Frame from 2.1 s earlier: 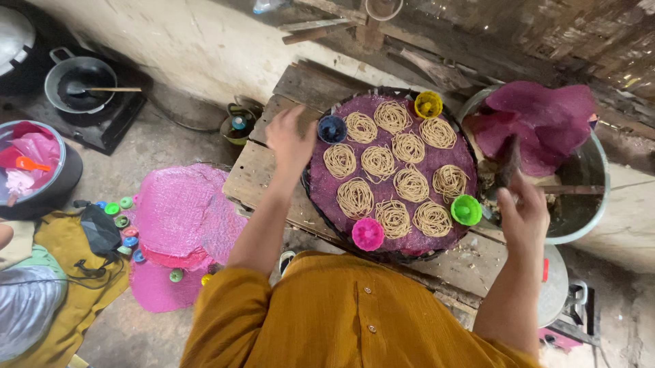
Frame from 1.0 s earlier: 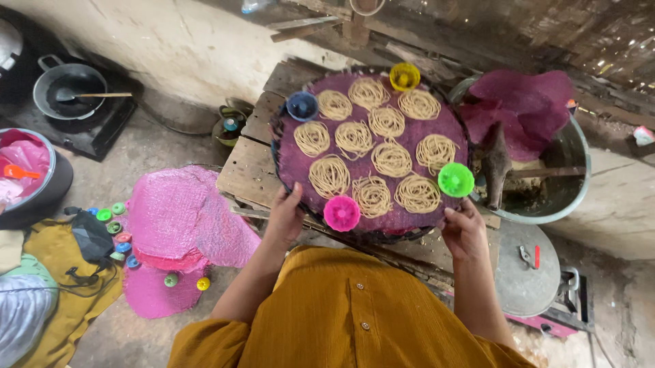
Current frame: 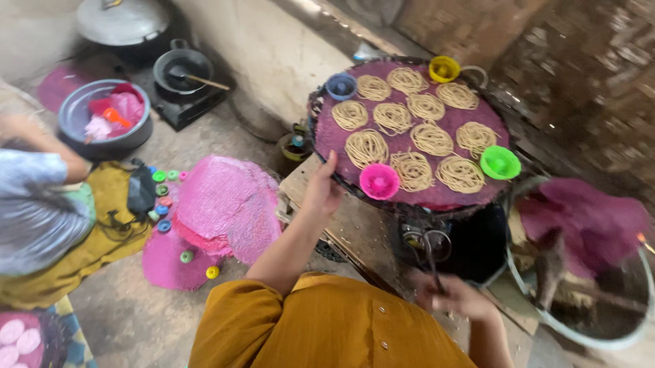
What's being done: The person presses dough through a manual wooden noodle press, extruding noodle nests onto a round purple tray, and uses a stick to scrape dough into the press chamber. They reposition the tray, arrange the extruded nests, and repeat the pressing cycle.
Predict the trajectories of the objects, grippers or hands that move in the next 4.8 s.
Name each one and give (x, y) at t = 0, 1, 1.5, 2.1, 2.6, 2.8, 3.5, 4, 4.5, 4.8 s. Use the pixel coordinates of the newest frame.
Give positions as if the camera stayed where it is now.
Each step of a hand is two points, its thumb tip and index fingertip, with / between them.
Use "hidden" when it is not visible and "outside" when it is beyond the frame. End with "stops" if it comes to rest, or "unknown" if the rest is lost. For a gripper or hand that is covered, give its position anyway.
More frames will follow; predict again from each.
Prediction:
round tray of noodle nests with colored cups: (411, 135) (355, 118) (335, 133) (359, 139) stops
thin dark wire handle: (432, 261) (481, 201) (456, 154) (459, 162) (461, 163) (465, 157) (480, 160) (476, 173) stops
left hand: (333, 153)/(339, 147) (311, 155)/(313, 148) (309, 165)/(309, 157) (338, 168)/(337, 164) (364, 185)/(362, 192) (385, 201)/(378, 198) (400, 203)/(401, 195) (433, 199)/(443, 187) (444, 198)/(453, 195) (452, 202)/(460, 200)
right hand: (442, 287)/(421, 270) (552, 192)/(551, 196) (490, 150)/(490, 150) (503, 171)/(509, 163) (506, 173)/(509, 167) (509, 175)/(516, 169) (529, 182)/(529, 174) (531, 194)/(527, 187) (525, 197)/(523, 189) (524, 194)/(522, 188)

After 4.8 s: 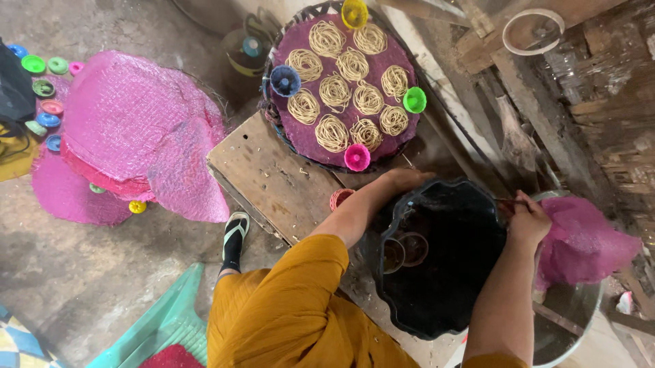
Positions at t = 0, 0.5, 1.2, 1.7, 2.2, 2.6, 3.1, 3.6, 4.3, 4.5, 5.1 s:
round pink-purple mesh liner: (186, 172) (186, 172) (186, 172) (186, 172) (186, 172) (157, 172) (41, 259) outside (360, 170) (408, 194) (415, 232)
round black lattice tray: hidden hidden (272, 203) (272, 203) (270, 213) (267, 221) (264, 230) (176, 196) (435, 241) (487, 282) (487, 282)
thin dark wire handle: (476, 153) (469, 139) hidden hidden hidden hidden hidden hidden hidden hidden hidden
left hand: (439, 184)/(448, 179) (408, 169)/(431, 158) (160, 210)/(141, 199) (230, 227)/(223, 216) (252, 205)/(239, 181) (173, 219)/(161, 207) (50, 298)/(12, 287) outside (395, 178)/(448, 152) (456, 220)/(484, 198) (449, 243)/(461, 206)
right hand: (518, 189)/(519, 180) (523, 187)/(530, 183) (535, 183)/(536, 174) (324, 312)/(313, 300) (284, 209)/(282, 210) (300, 183)/(299, 182) (302, 246)/(301, 244) (272, 238)/(275, 231) (423, 282)/(418, 278) (437, 299)/(439, 283) (458, 263)/(485, 255)

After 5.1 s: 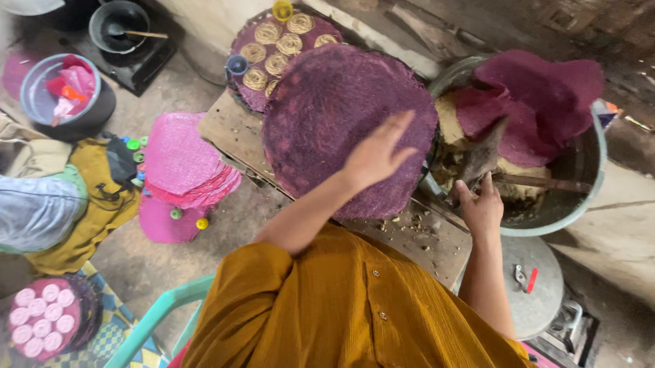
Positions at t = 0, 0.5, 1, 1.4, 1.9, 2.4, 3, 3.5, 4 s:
round pink-purple mesh liner: (348, 131) (352, 132) (345, 114) stops
dark noodle press chamber with handles: (481, 164) (478, 165) (494, 135) (518, 169) (492, 168) (413, 111) (346, 139) (317, 159) (333, 161)
wooden noodle press plunger with handles: (483, 155) (482, 158) (513, 125) (547, 166) (582, 187) (599, 138) (454, 164) (406, 179) (413, 183)
long wooden scraping stick: (542, 183) (542, 183) (542, 183) (542, 183) (542, 183) (520, 202) (504, 214) (470, 218) (461, 208)
left hand: (410, 148)/(405, 110) (289, 144)/(259, 116) (405, 144)/(407, 86) (489, 173)/(486, 167) (459, 168)/(458, 164) (438, 124)/(460, 90) (377, 169)/(387, 146) (347, 184)/(356, 166) (353, 161)/(361, 150)
right hand: (458, 182)/(489, 170) (457, 170)/(486, 158) (491, 210)/(508, 168) (529, 154)/(566, 126) (569, 187)/(617, 147) (568, 201)/(579, 184) (499, 212)/(493, 207) (471, 224)/(458, 213) (457, 212)/(447, 208)

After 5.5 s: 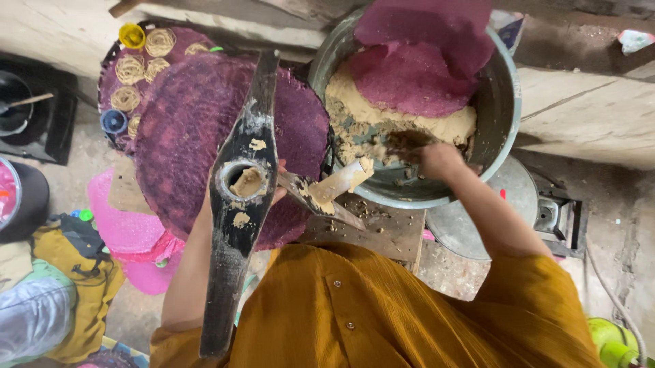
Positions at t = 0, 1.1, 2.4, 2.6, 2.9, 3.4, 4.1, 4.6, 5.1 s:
dark noodle press chamber with handles: (244, 181) (360, 149) (383, 135) (369, 119) (378, 118) (370, 113) (372, 108) (384, 130) (394, 112)
wooden noodle press plunger with handles: (319, 196) (375, 183) (391, 180) (382, 167) (389, 166) (384, 162) (384, 159) (396, 168) (407, 157)
long wooden scraping stick: (425, 156) (499, 146) (470, 131) (530, 107) (527, 123) (540, 130) (549, 124) (489, 133) (465, 156)
left hand: (244, 162)/(263, 155) (356, 154)/(356, 141) (374, 132)/(374, 121) (362, 123)/(359, 117) (367, 126)/(367, 113) (365, 121)/(364, 109) (368, 116)/(367, 102) (376, 126)/(376, 114) (377, 115)/(377, 99)
right hand: (422, 164)/(418, 161) (509, 164)/(490, 147) (441, 139)/(424, 128) (482, 118)/(479, 105) (491, 137)/(496, 113) (499, 138)/(504, 116) (502, 120)/(515, 108) (441, 141)/(441, 130) (452, 140)/(469, 133)

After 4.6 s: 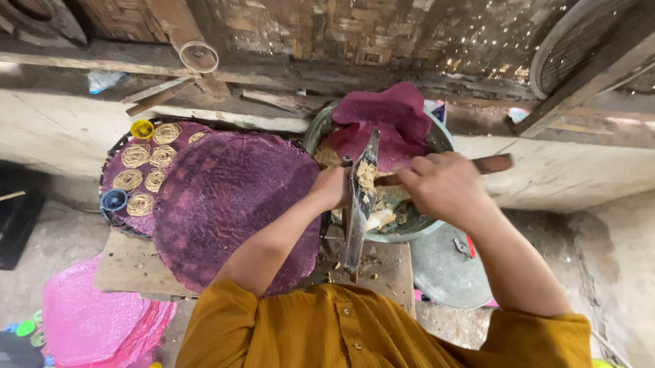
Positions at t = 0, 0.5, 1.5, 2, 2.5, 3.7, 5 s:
dark noodle press chamber with handles: (361, 189) (367, 175) (350, 156) (279, 118) (249, 120) (280, 202) (326, 217)
wooden noodle press plunger with handles: (377, 220) (383, 211) (365, 213) (362, 193) (337, 157) (325, 204) (348, 188)
long wooden scraping stick: (445, 172) (432, 194) (432, 205) (430, 206) (457, 224) (416, 217) (416, 217)
left hand: (355, 186)/(353, 178) (354, 178)/(351, 167) (358, 165)/(363, 153) (306, 136)/(314, 121) (291, 133)/(275, 101) (294, 215)/(290, 193) (242, 135)/(264, 114)
right hand: (411, 184)/(410, 176) (419, 184)/(430, 178) (432, 209)/(434, 200) (418, 210)/(423, 201) (439, 220)/(451, 209) (332, 255)/(339, 209) (390, 223)/(363, 217)

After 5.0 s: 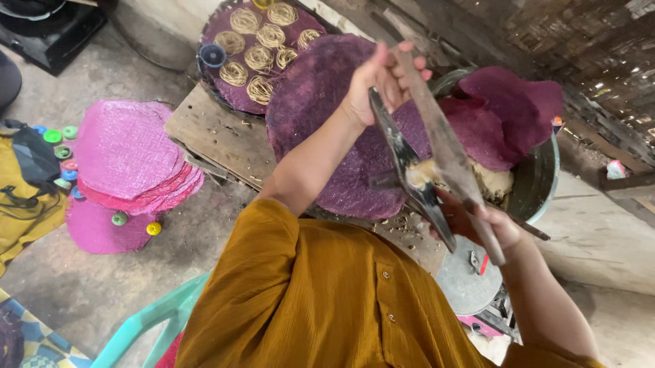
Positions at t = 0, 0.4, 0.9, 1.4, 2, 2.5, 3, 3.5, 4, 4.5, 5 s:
dark noodle press chamber with handles: (411, 174) (417, 174) (402, 154) (395, 171) (415, 148) (337, 156) (336, 159) (358, 137) (402, 170) (403, 172) (400, 157)
wooden noodle press plunger with handles: (450, 158) (453, 169) (441, 167) (429, 189) (450, 152) (315, 103) (313, 103) (391, 129) (443, 158) (432, 171) (433, 161)
noodle nest: hidden (372, 185) (372, 185) (372, 185) (372, 185) (361, 191) (345, 192) hidden hidden hidden hidden
left hand: (381, 54)/(412, 43) (365, 42)/(394, 60) (348, 26)/(382, 50) (364, 66)/(385, 90) (362, 39)/(420, 59) (346, 149)/(352, 122) (348, 152)/(354, 123) (372, 155)/(376, 133) (368, 13)/(427, 4) (344, 43)/(395, 28) (337, 31)/(396, 14)
right hand: (480, 209)/(432, 192) (476, 224)/(449, 211) (467, 240)/(449, 218) (449, 254)/(437, 233) (461, 226)/(440, 205) (353, 217)/(365, 172) (355, 197)/(346, 189) (443, 190)/(444, 169) (484, 208)/(423, 204) (470, 204)/(438, 219) (469, 215)/(455, 225)

